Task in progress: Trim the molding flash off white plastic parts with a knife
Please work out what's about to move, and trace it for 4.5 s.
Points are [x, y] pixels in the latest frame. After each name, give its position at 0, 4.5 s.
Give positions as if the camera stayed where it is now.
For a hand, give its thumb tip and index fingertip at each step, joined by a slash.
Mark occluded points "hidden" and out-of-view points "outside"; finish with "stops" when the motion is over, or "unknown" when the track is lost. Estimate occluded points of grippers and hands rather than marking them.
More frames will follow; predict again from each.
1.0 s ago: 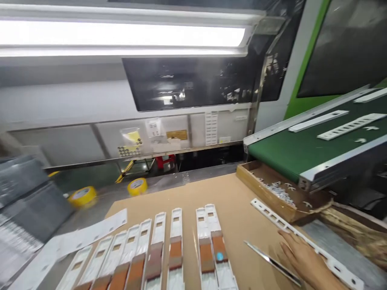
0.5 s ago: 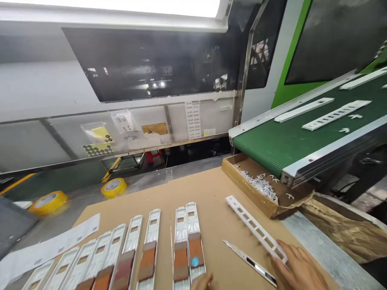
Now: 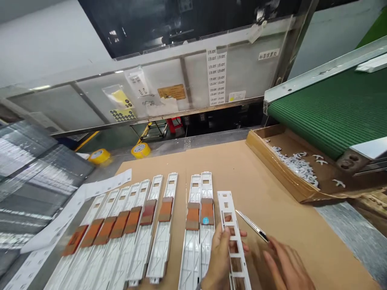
white slotted plastic strip: [233, 242] [244, 235]
metal utility knife: [254, 227] [255, 200]
left hand: [226, 223]/[232, 221] [255, 256]/[248, 239]
right hand: [264, 258]/[262, 240] [248, 207]/[255, 210]

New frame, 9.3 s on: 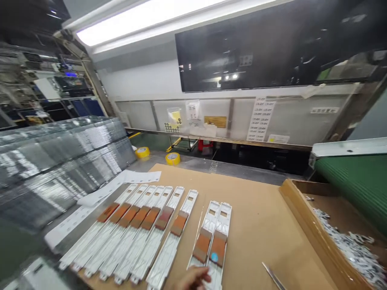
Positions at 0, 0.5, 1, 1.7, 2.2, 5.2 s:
white slotted plastic strip: hidden hidden [248, 284] [249, 285] [248, 282] outside
metal utility knife: [274, 277] [280, 285] outside outside outside outside

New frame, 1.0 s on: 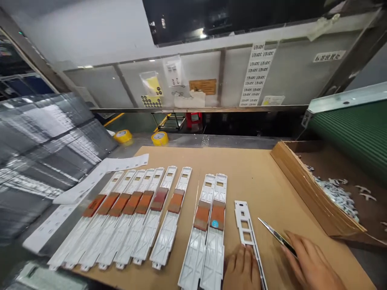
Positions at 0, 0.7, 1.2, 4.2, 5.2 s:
white slotted plastic strip: [249, 239] [249, 240] [249, 238] [251, 250] [251, 243]
metal utility knife: [279, 238] [275, 238] [268, 246] [283, 254] [268, 244]
left hand: [268, 283]/[255, 254] [256, 269]/[259, 256] [258, 267]/[259, 258] [251, 284]/[254, 259] [253, 266]/[256, 264]
right hand: [283, 247]/[282, 237] [277, 240]/[271, 227] [272, 247]/[265, 234] [290, 258]/[282, 247] [270, 243]/[266, 234]

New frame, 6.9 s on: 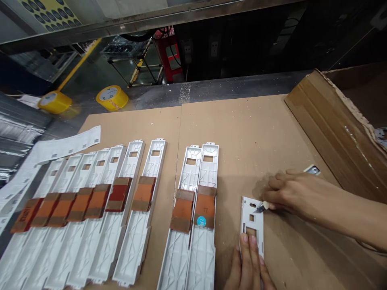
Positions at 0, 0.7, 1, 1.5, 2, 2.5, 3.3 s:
metal utility knife: [284, 192] [299, 201] [271, 234] [273, 226] stops
left hand: [254, 265]/[261, 263] [259, 271]/[261, 260] [259, 278]/[260, 258] [260, 275]/[260, 258] [258, 273]/[261, 260] [257, 271]/[260, 259] [258, 275]/[260, 259]
right hand: [268, 191]/[275, 205] [285, 206]/[278, 197] [270, 237]/[260, 213] [282, 239]/[276, 224] [290, 247]/[278, 227] [288, 246]/[277, 227] [285, 237]/[278, 228]

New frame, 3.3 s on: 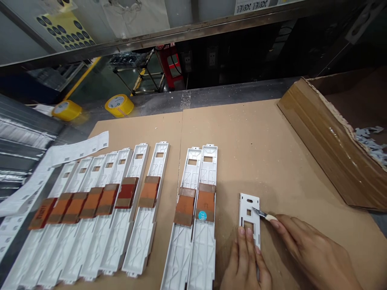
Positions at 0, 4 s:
white slotted plastic strip: [249, 227] [213, 236]

